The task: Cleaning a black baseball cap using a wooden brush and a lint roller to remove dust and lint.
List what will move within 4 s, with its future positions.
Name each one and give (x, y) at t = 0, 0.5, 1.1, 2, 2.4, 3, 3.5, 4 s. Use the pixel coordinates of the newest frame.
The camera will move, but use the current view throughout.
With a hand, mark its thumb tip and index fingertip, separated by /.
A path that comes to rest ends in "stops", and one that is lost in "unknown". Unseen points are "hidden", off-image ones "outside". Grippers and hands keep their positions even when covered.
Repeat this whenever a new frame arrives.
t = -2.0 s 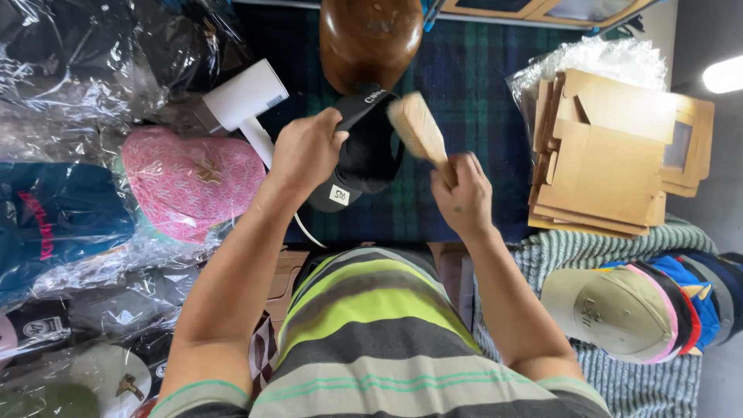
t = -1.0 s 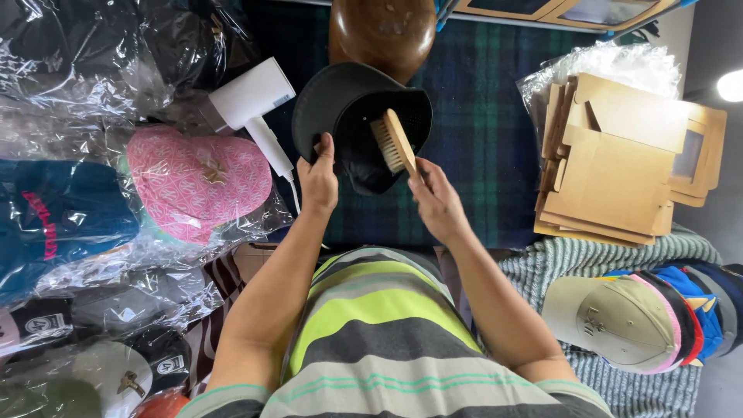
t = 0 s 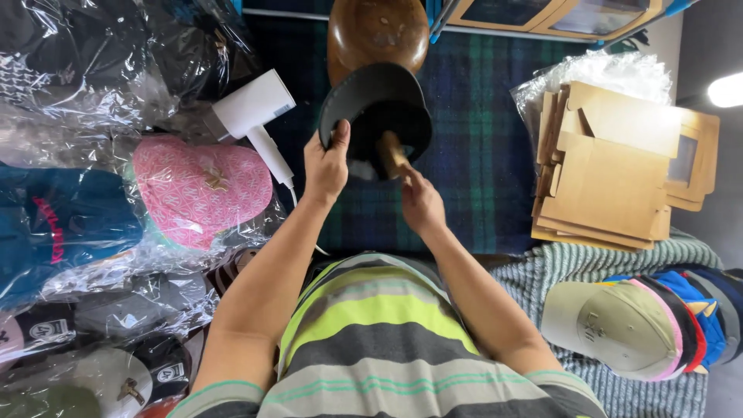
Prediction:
black baseball cap with white logo: (376, 120) (378, 122) (389, 128) (377, 111) (369, 129) (378, 131) (372, 140) (364, 154)
wooden brush: (395, 157) (388, 178) (394, 144) (406, 158) (398, 160) (365, 185) (429, 146) (429, 120)
left hand: (346, 123)/(352, 136) (370, 91)/(362, 77) (376, 103)/(368, 113) (346, 100)/(341, 85) (335, 143)/(337, 138) (344, 142)/(347, 148) (327, 145)/(329, 147) (344, 188)/(329, 183)
right hand: (402, 184)/(400, 164) (408, 205)/(404, 192) (420, 165)/(402, 146) (424, 192)/(421, 172) (405, 185)/(406, 171) (377, 208)/(374, 193) (439, 174)/(443, 155) (425, 152)/(439, 151)

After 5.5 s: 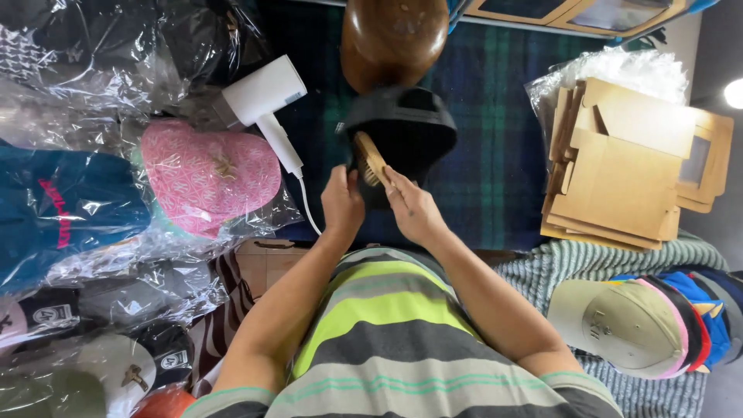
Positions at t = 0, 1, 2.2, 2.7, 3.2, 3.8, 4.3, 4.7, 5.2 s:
black baseball cap with white logo: (397, 139) (405, 155) (406, 149) (384, 160) (391, 155) (379, 119) (393, 115) (375, 130) (397, 152)
wooden brush: (374, 161) (417, 153) (392, 172) (450, 139) (450, 70) (402, 166) (405, 141) (488, 155) (463, 159)
left hand: (353, 171)/(353, 172) (355, 176)/(355, 178) (359, 159)/(355, 156) (357, 138)/(352, 128) (367, 158)/(354, 125) (365, 112)/(359, 92) (367, 106)/(369, 94) (373, 150)/(379, 130) (345, 198)/(339, 160)
right hand: (393, 186)/(388, 169) (415, 181)/(419, 165) (403, 197)/(398, 178) (431, 157)/(451, 139) (431, 114)/(445, 109) (423, 173)/(425, 156) (417, 163)/(421, 156) (480, 183)/(483, 193) (428, 192)/(442, 194)

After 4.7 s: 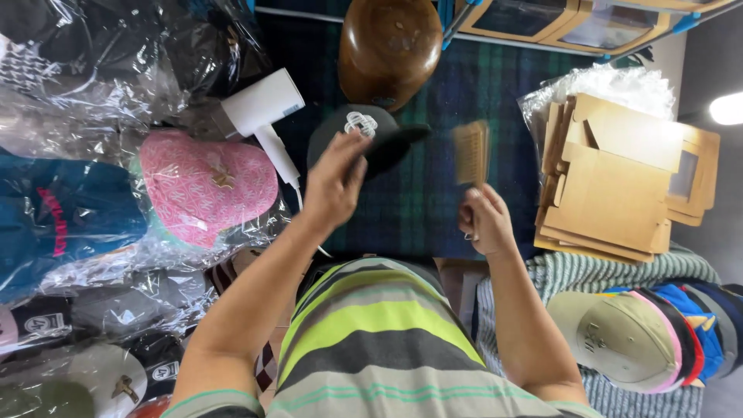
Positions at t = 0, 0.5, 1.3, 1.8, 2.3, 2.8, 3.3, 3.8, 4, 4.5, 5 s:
black baseball cap with white logo: (365, 139) (388, 160) (372, 157) (359, 168) (360, 170) (364, 166) (368, 147) (389, 111) (396, 54) (392, 48) (391, 135)
wooden brush: (472, 165) (447, 168) (389, 203) (477, 152) (471, 156) (478, 151) stops
left hand: (363, 158)/(368, 139) (337, 206)/(330, 168) (328, 183)/(330, 179) (317, 190)/(322, 189) (323, 189)/(330, 183) (323, 187)/(330, 179) (323, 184)/(327, 173) (349, 84)/(341, 89) (350, 16)/(348, 17) outside (341, 88)/(343, 84)
right hand: (470, 191)/(473, 201) (419, 199)/(433, 202) (408, 220)/(412, 210) (471, 168)/(479, 168) (458, 171)/(479, 168) (432, 142)/(427, 125) (433, 115)/(430, 96) (446, 79)/(442, 60) (456, 16)/outside (443, 14)/(425, 26) (445, 105)/(440, 93)

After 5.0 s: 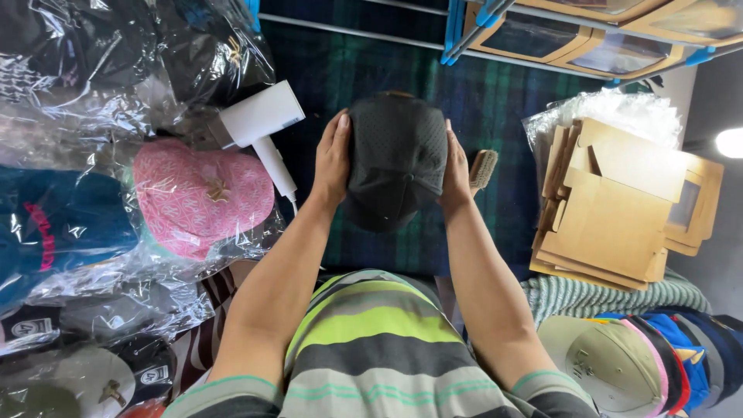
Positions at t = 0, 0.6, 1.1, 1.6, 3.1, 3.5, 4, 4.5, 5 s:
black baseball cap with white logo: (395, 160) (393, 166) stops
wooden brush: (481, 174) (481, 174) (481, 174) (481, 174) (481, 174) (481, 174) (481, 174) (475, 180) (396, 142)
left hand: (346, 114)/(349, 107) (355, 121)/(363, 101) (336, 102)/(343, 102) (346, 197)/(346, 189) (375, 97)/(377, 97) (375, 92)/(376, 96) (373, 90)/(377, 97) (348, 205)/(345, 199) (345, 206)/(344, 203)
right hand: (451, 133)/(446, 118) (434, 132)/(431, 111) (449, 119)/(439, 114) (422, 211)/(423, 199) (418, 109)/(416, 97) (422, 109)/(417, 101) (419, 106)/(409, 109) (453, 208)/(470, 204) (448, 174)/(446, 149)

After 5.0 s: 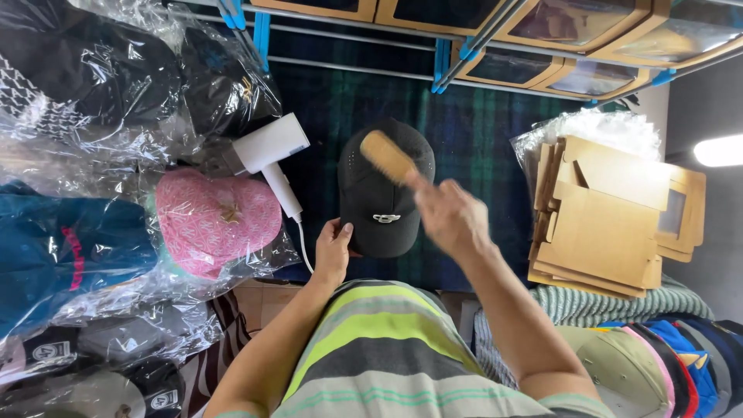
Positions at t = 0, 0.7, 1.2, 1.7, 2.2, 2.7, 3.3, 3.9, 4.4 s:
wooden brush: (395, 163) (440, 175) (445, 195) (440, 197) (404, 172) (449, 188) (470, 166) (384, 138) (384, 117)
left hand: (349, 223)/(348, 221) (346, 223)/(345, 219) (350, 224)/(348, 221) (349, 222)/(347, 218) (349, 223)/(348, 220) (349, 222)/(347, 218) (344, 220)/(338, 216) (378, 173)/(366, 155) (373, 139)/(363, 124)
right hand: (442, 189)/(439, 166) (451, 201)/(448, 184) (446, 234)/(457, 211) (445, 218)/(447, 209) (427, 208)/(423, 188) (453, 219)/(454, 206) (472, 191)/(475, 185) (391, 205)/(389, 188) (390, 199)/(392, 195)

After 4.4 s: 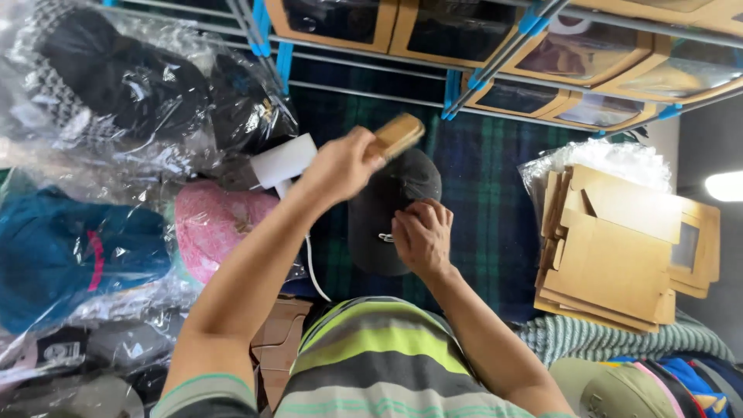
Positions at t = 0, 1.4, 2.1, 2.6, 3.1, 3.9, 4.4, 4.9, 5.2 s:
wooden brush: (390, 140) (339, 177) (334, 169) (431, 166) (390, 136) (331, 210) (358, 200) (387, 206) (428, 144)
left hand: (379, 161)/(370, 146) (332, 198)/(330, 194) (330, 186)/(319, 171) (410, 173)/(414, 162) (378, 148)/(369, 152) (326, 226)/(321, 218) (368, 228)/(353, 218) (360, 239)/(343, 227) (360, 241)/(354, 233)
right hand: (394, 218)/(396, 214) (391, 217)/(392, 211) (403, 220)/(403, 212) (404, 219)/(405, 212) (403, 217)/(405, 210) (406, 220)/(418, 195) (360, 268)/(369, 232) (411, 231)/(407, 201) (437, 160)/(440, 153)

